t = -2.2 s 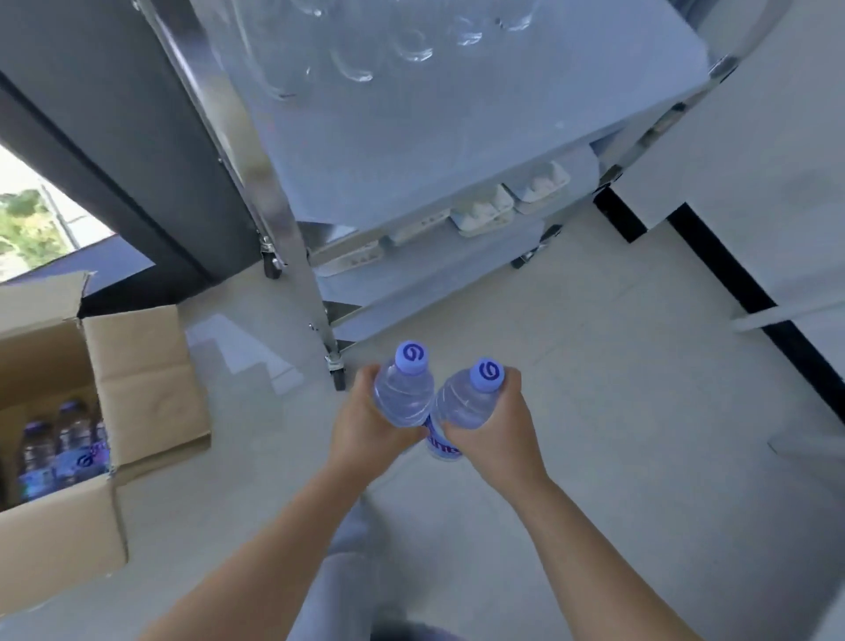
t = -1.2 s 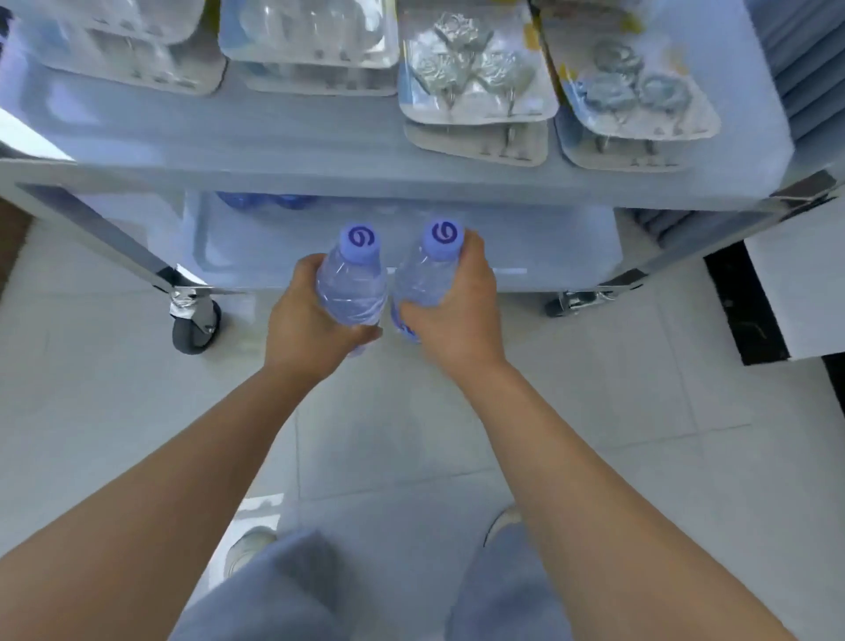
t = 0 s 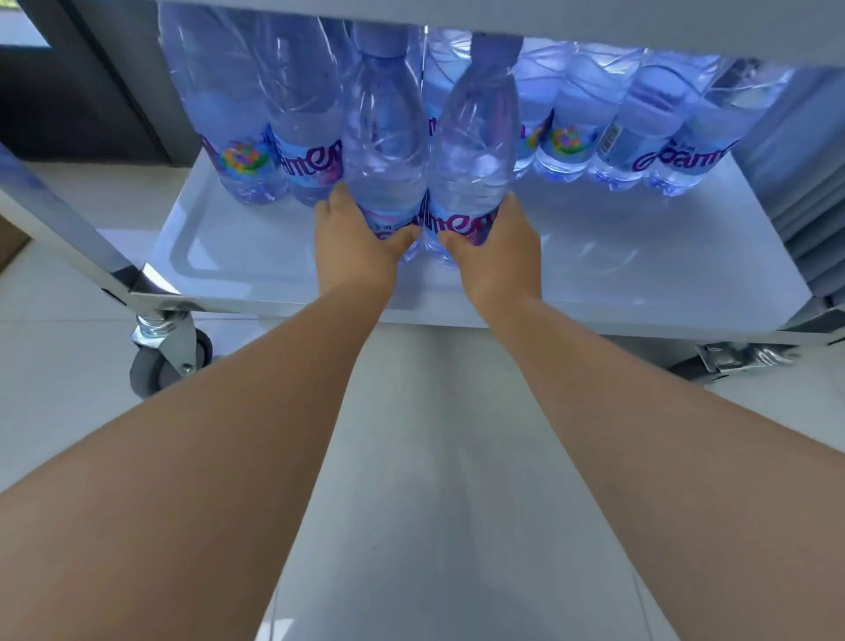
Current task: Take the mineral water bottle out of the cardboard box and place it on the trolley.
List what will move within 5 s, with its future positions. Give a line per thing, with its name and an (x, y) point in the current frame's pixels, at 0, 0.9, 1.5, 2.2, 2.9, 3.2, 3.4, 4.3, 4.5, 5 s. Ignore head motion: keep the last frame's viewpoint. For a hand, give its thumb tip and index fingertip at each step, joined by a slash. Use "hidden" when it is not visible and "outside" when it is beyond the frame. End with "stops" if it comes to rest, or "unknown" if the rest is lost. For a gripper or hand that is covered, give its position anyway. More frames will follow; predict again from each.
clear water bottle with blue cap: (387, 152) (380, 119) hidden hidden hidden hidden hidden hidden hidden hidden
clear water bottle with blue cap: (473, 152) (462, 122) hidden hidden hidden hidden hidden hidden hidden hidden
left hand: (414, 222)/(359, 185) (397, 195)/(357, 186) unknown
right hand: (448, 230)/(480, 206) (433, 177)/(487, 148) unknown

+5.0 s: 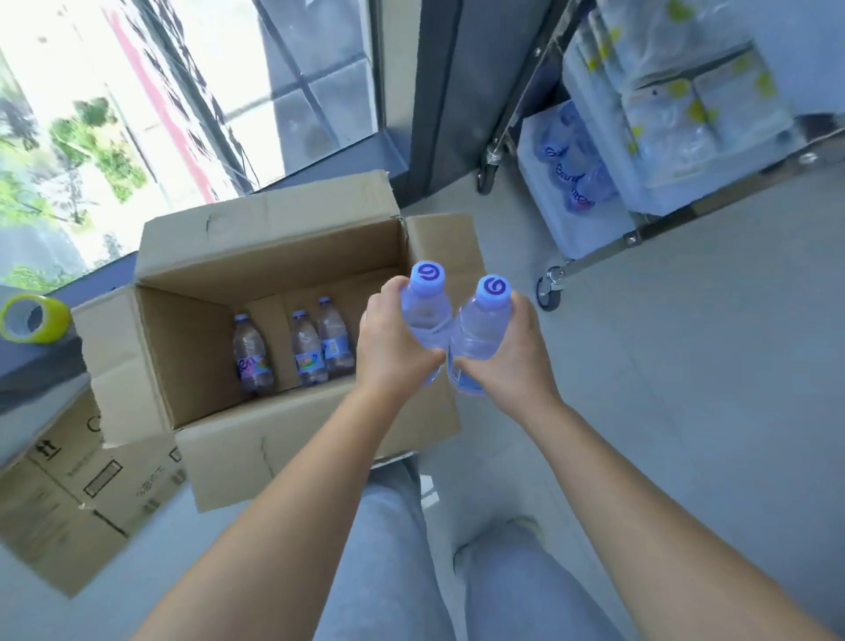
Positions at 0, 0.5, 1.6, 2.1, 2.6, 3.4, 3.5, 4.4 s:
clear water bottle with blue cap: (426, 317) outside outside outside (752, 174) (713, 145) (710, 142) (754, 171)
clear water bottle with blue cap: (479, 330) outside outside outside (777, 166) (750, 139) (745, 134) (778, 163)
left hand: (445, 345)/(417, 282) outside outside outside (746, 175)/(746, 166) (702, 168)/(682, 157) (701, 162)/(681, 153) (732, 232)/(714, 212)
right hand: (458, 359)/(481, 314) outside outside outside (747, 173)/(768, 147) (715, 166)/(735, 135) (711, 159)/(732, 129) (750, 212)/(741, 193)

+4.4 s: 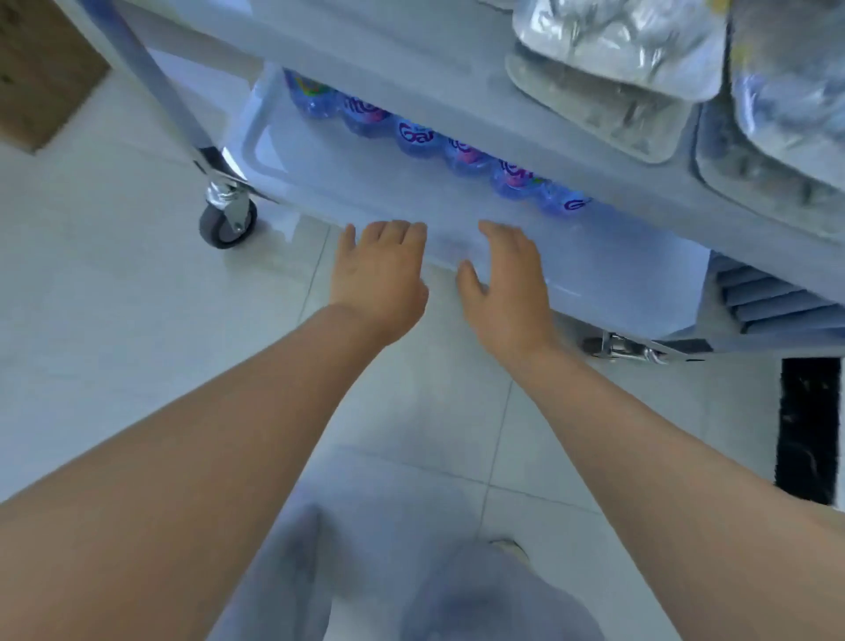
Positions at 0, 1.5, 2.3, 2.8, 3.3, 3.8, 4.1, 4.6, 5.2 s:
clear water bottle with blue cap: hidden (37, 77) (37, 77) (13, 52) outside outside outside outside hidden

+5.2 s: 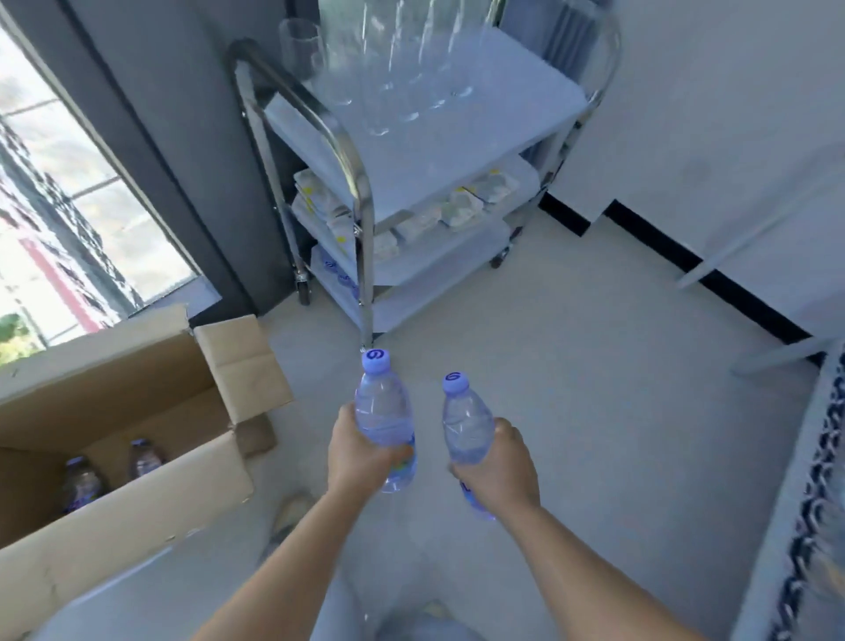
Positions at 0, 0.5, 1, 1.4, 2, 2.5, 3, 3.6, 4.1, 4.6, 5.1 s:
clear water bottle with blue cap: (384, 420) (510, 312) (584, 235) (537, 246) (462, 242) (453, 229) (450, 217) (452, 216) hidden hidden hidden
clear water bottle with blue cap: (469, 439) (599, 314) (655, 208) (581, 219) (498, 230) (484, 220) (477, 210) (475, 207) hidden hidden hidden
left hand: (409, 448)/(379, 421) (557, 316)/(524, 303) (640, 227)/(612, 215) (578, 233)/(559, 229) (491, 245)/(473, 241) (481, 242)/(460, 242) (471, 225)/(452, 230) (474, 222)/(456, 229) (506, 274)/(497, 274) (445, 372)/(429, 374) (232, 448)/(224, 451)
right hand: (453, 462)/(481, 434) (598, 329)/(610, 313) (667, 218)/(667, 203) (589, 228)/(587, 214) (497, 243)/(505, 231) (487, 241)/(489, 225) (477, 226)/(481, 211) (474, 226)/(480, 206) (509, 270)/(495, 265) (441, 343)/(424, 339) (270, 401)/(272, 393)

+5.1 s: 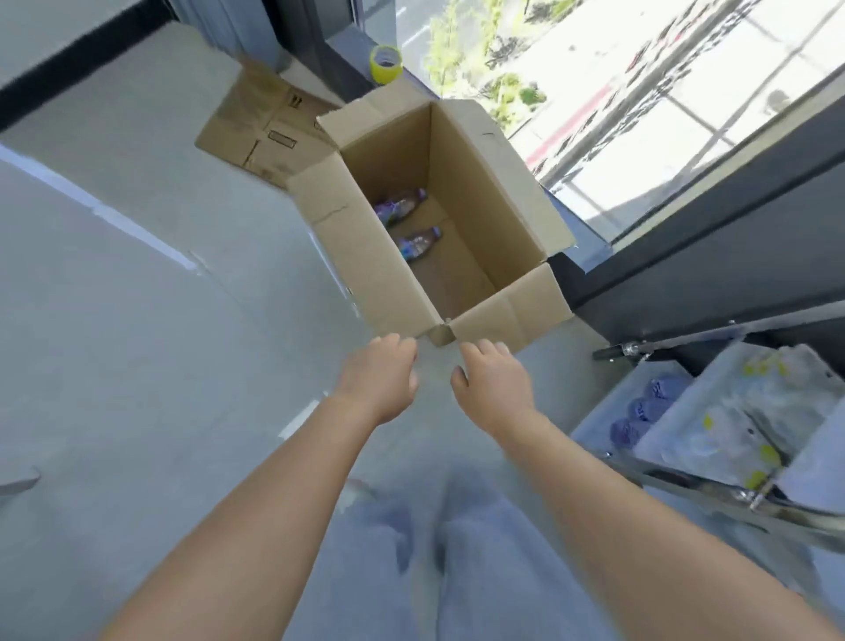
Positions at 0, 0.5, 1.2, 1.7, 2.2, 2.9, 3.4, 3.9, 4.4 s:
clear water bottle with blue cap: (399, 207) (399, 207) (402, 200) (401, 214) (434, 184) (420, 343) outside outside (624, 589)
clear water bottle with blue cap: (417, 244) (417, 244) (413, 240) (418, 241) (451, 203) (427, 460) outside outside outside
left hand: (409, 358)/(408, 347) (379, 189)/(381, 184) (406, 214)/(403, 187) (409, 221)/(398, 198) (432, 198)/(435, 176) (391, 387)/(420, 337) outside outside (620, 618)/(631, 589)
right hand: (463, 386)/(472, 387) (422, 221)/(431, 230) (407, 231)/(421, 244) (409, 232)/(427, 245) (429, 200)/(460, 211) (389, 415)/(460, 469) outside outside (617, 616)/(658, 636)

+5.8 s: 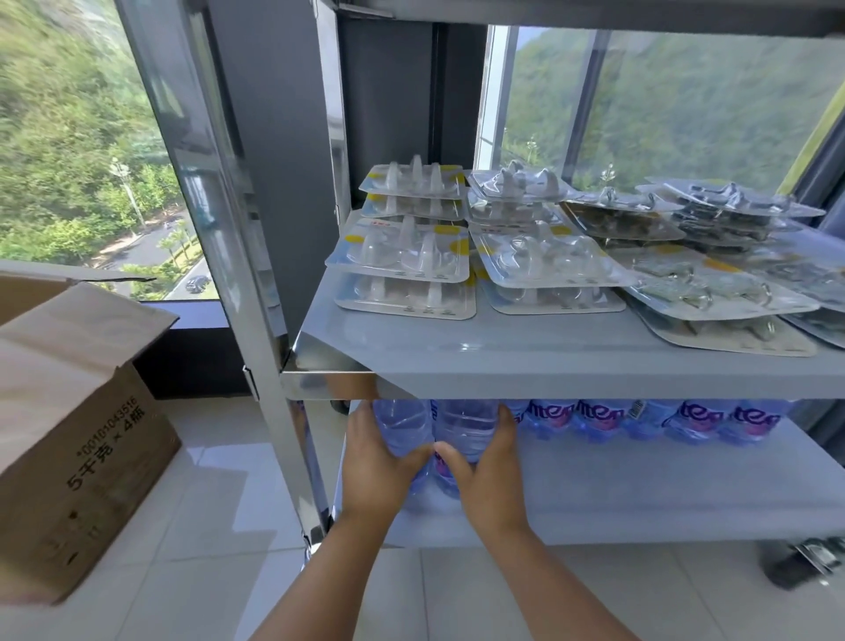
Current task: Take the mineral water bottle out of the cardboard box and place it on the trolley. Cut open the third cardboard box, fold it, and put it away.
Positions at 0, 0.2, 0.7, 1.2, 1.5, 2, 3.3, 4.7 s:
clear water bottle with blue cap: (403, 434) (404, 433) (401, 432) (376, 448) (376, 448) hidden hidden hidden
clear water bottle with blue cap: (465, 439) (464, 442) (459, 439) (428, 443) (428, 443) hidden hidden hidden
left hand: (429, 444)/(399, 409) (427, 439)/(401, 406) (429, 434)/(391, 394) (386, 534)/(351, 469) (70, 554)/(108, 483) unknown
right hand: (433, 440)/(489, 398) (448, 476)/(489, 417) (446, 466)/(475, 437) (391, 581)/(403, 521) outside/(142, 566) unknown

